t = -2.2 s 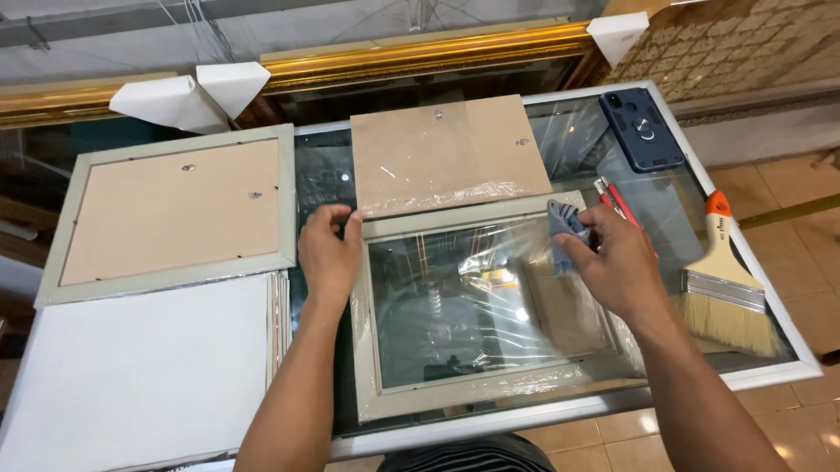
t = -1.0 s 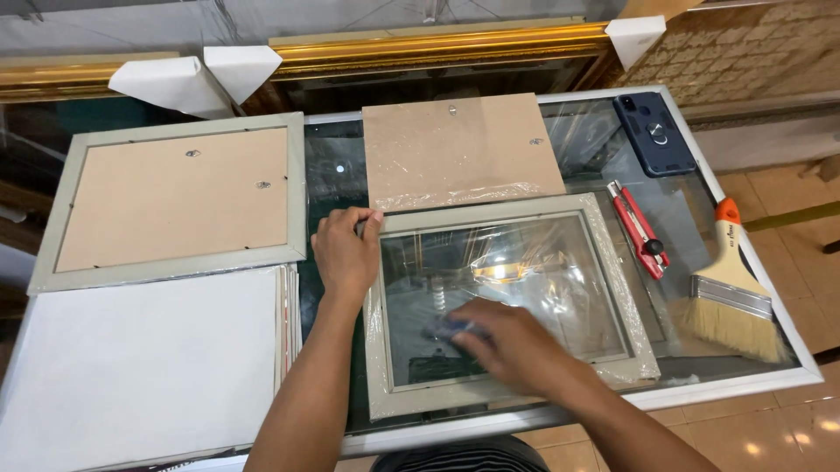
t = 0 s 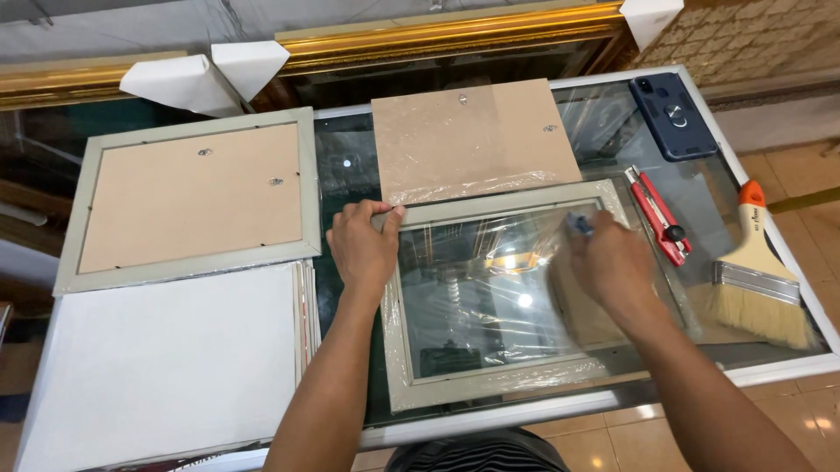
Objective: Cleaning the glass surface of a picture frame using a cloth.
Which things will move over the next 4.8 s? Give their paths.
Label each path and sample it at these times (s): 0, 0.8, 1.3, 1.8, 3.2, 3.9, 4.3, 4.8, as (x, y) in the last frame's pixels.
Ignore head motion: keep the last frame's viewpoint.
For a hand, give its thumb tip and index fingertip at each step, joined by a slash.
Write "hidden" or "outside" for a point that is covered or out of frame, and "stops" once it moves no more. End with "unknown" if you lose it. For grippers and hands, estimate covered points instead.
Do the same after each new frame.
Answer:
small blue-gray cloth: (577, 226) (437, 364) (609, 296) (502, 297) (419, 313) (521, 276) (570, 271) (495, 231)
right hand: (577, 242)/(591, 233) (462, 368)/(439, 357) (613, 314)/(614, 300) (505, 312)/(505, 291) (436, 310)/(428, 310) (539, 280)/(531, 273) (586, 276)/(573, 266) (511, 248)/(504, 233)

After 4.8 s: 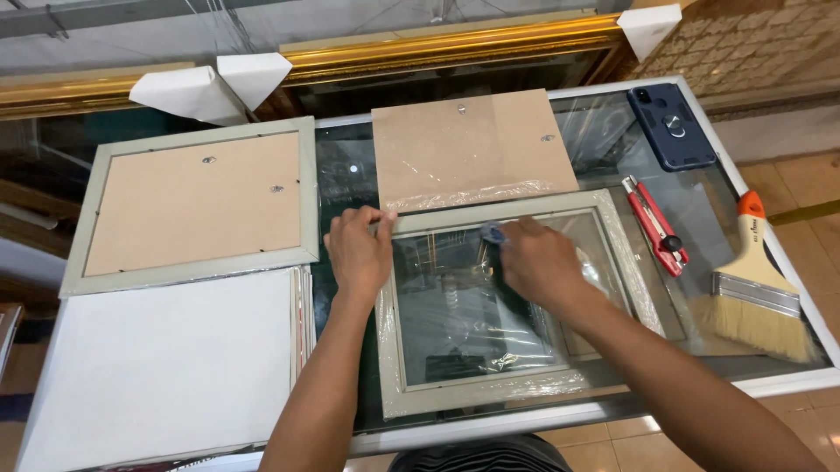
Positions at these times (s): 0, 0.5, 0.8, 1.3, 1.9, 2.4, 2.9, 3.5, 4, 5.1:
small blue-gray cloth: (492, 235) (413, 251) (406, 289) (464, 283) (463, 249) (413, 237) (431, 239) hidden hidden (480, 361)
left hand: (394, 218)/(387, 225) (384, 213)/(383, 225) (384, 214)/(382, 225) (380, 207)/(384, 208) (462, 249)/(456, 237) (415, 235)/(405, 233) (425, 257)/(420, 255) (537, 244)/(534, 240) (582, 221)/(580, 220) (450, 354)/(485, 355)
right hand: (509, 252)/(501, 237) (429, 259)/(426, 252) (423, 285)/(413, 285) (467, 288)/(465, 272) (465, 241)/(467, 238) (539, 213)/(547, 199) (605, 206)/(607, 198) (603, 208)/(608, 198) (603, 206)/(608, 194) (608, 208)/(613, 192)

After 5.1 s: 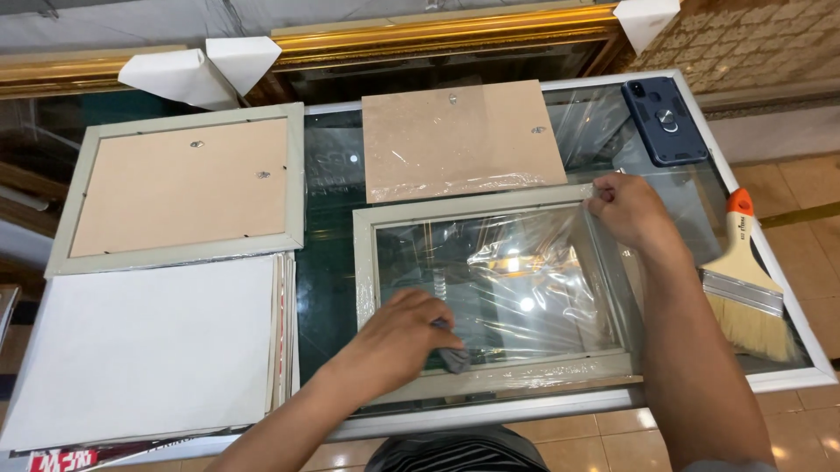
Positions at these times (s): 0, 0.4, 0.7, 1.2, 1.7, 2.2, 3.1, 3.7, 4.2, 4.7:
small blue-gray cloth: (451, 351) (412, 279) (457, 294) (593, 250) (384, 276) (504, 238) (448, 239) (487, 292) (511, 349) (554, 275)
left hand: (423, 344)/(457, 346) (407, 293)/(388, 244) (451, 290)/(463, 277) (358, 232)/(349, 210) (361, 232)/(354, 208) (360, 237)/(355, 210) (418, 202)/(399, 190) (438, 191)/(423, 176) (479, 199)/(453, 189) (519, 206)/(490, 189)
right hand: (591, 206)/(597, 190) (577, 201)/(594, 162) (461, 301)/(449, 267) (589, 260)/(602, 240) (395, 291)/(394, 279) (506, 251)/(506, 239) (466, 239)/(454, 238) (519, 295)/(486, 292) (541, 360)/(514, 347) (576, 277)/(550, 269)

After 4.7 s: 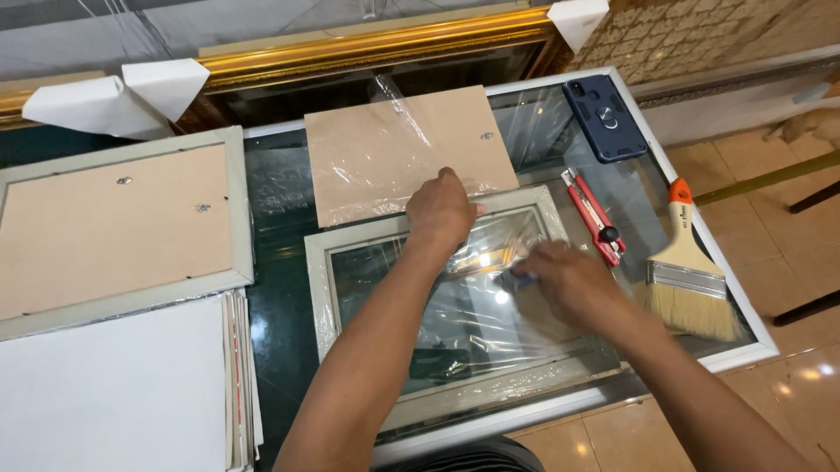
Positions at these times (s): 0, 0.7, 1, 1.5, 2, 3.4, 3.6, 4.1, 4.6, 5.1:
small blue-gray cloth: (520, 277) (524, 223) (361, 261) (374, 397) (418, 254) (422, 263) (423, 266) (410, 266) (344, 272) (420, 239)
left hand: (479, 210)/(449, 195) (318, 231)/(317, 236) (324, 231)/(321, 236) (319, 233)/(318, 237) (415, 271)/(409, 259) (413, 263)/(413, 244) (413, 267)/(410, 256) (409, 270)/(395, 260) (343, 284)/(336, 268) (421, 264)/(414, 259)
right hand: (541, 276)/(516, 271) (527, 247)/(529, 222) (384, 273)/(377, 263) (390, 393)/(379, 395) (427, 254)/(430, 238) (420, 269)/(423, 252) (422, 269)/(423, 259) (416, 272)/(432, 259) (547, 203)/(557, 212) (552, 204)/(549, 188)

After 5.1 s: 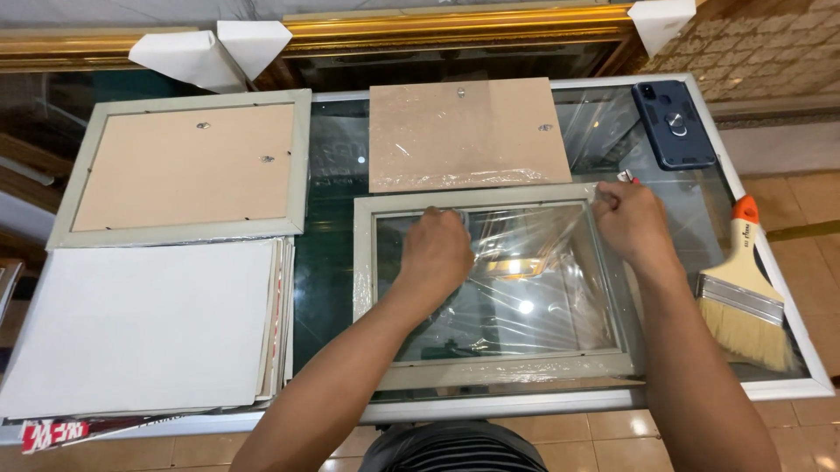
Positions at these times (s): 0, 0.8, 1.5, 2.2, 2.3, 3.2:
small blue-gray cloth: (461, 219) (589, 220) (507, 339) (453, 276) (455, 270) (587, 222)
left hand: (458, 243)/(451, 238) (565, 229)/(564, 232) (486, 321)/(506, 335) (448, 292)/(449, 270) (454, 288)/(450, 267) (360, 207)/(361, 195)
right hand: (600, 208)/(599, 192) (594, 210)/(598, 193) (597, 212)/(602, 191) (488, 307)/(493, 279) (484, 307)/(484, 280) (586, 237)/(598, 226)

